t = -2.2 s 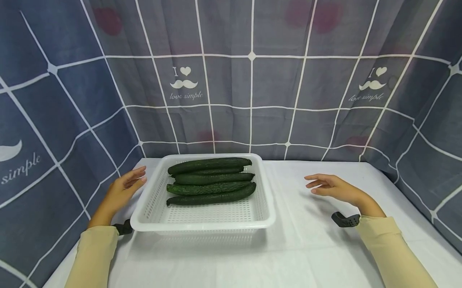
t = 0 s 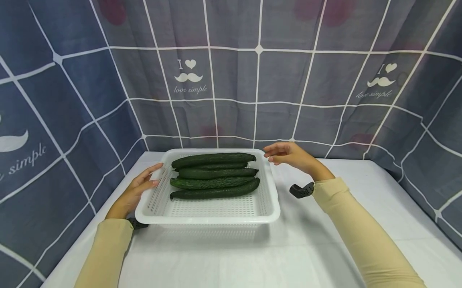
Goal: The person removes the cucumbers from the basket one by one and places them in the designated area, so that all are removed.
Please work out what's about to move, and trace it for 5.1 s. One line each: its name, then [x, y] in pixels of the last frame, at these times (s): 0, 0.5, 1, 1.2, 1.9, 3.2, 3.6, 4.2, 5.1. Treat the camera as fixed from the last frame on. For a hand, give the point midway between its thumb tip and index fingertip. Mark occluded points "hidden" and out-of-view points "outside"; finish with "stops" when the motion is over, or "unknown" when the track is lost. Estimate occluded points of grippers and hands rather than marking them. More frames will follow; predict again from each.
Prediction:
right hand: [267, 156] [256, 150] [248, 146] [243, 145] [231, 144] [216, 161] [215, 161] [215, 155] [223, 153]

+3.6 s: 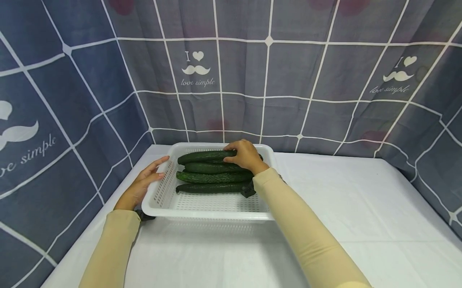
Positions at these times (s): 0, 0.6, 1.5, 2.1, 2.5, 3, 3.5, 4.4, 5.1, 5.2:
long curved green cucumber: [219, 155] [219, 150] [223, 148] [229, 144] [238, 142] [255, 144] [266, 149] [286, 152] [299, 152] [302, 152]
right hand: [221, 156] [221, 150] [229, 148] [241, 144] [254, 142] [273, 145] [285, 152] [304, 155] [317, 154] [319, 153]

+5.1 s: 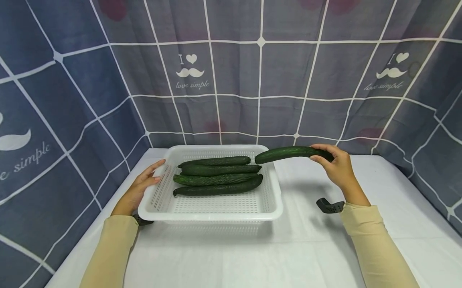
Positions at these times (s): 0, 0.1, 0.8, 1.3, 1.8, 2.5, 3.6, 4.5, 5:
long curved green cucumber: [295, 151] [297, 151] [311, 151] [310, 157] [310, 164] [312, 171] stops
right hand: [313, 152] [315, 152] [329, 152] [325, 158] [319, 165] [319, 171] [317, 171] [306, 164] [293, 166]

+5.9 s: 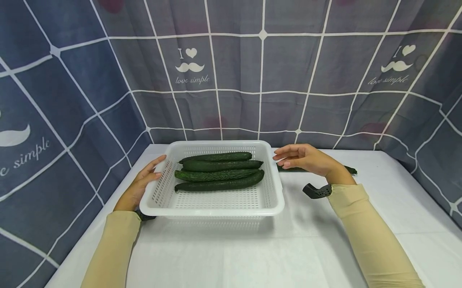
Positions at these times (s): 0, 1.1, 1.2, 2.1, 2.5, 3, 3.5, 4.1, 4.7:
right hand: [279, 161] [256, 152] [253, 151] [236, 139] [229, 138] [221, 140] [223, 145] [222, 153] [220, 156]

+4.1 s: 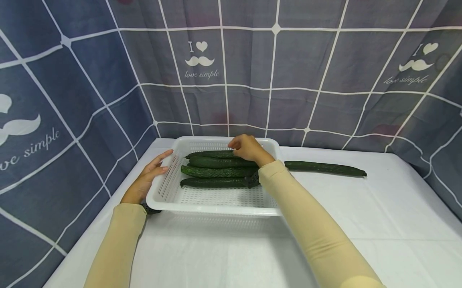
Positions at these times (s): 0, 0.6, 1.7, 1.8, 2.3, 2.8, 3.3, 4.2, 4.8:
short dark green cucumber: [223, 154] [223, 154] [222, 151] [221, 151] [216, 151] [219, 150] [230, 148] [262, 152] [280, 157]
right hand: [229, 149] [227, 152] [224, 153] [224, 153] [223, 152] [230, 151] [247, 149] [278, 154] [295, 161]

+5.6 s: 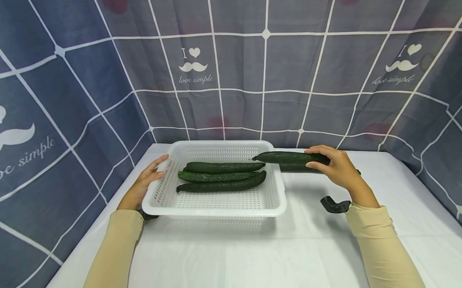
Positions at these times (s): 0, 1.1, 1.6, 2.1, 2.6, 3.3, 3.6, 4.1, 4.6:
short dark green cucumber: [292, 158] [315, 157] [314, 163] [312, 169] [310, 171] stops
right hand: [307, 160] [328, 160] [328, 165] [326, 170] [323, 173] [322, 175] [322, 175] [322, 173] [322, 169]

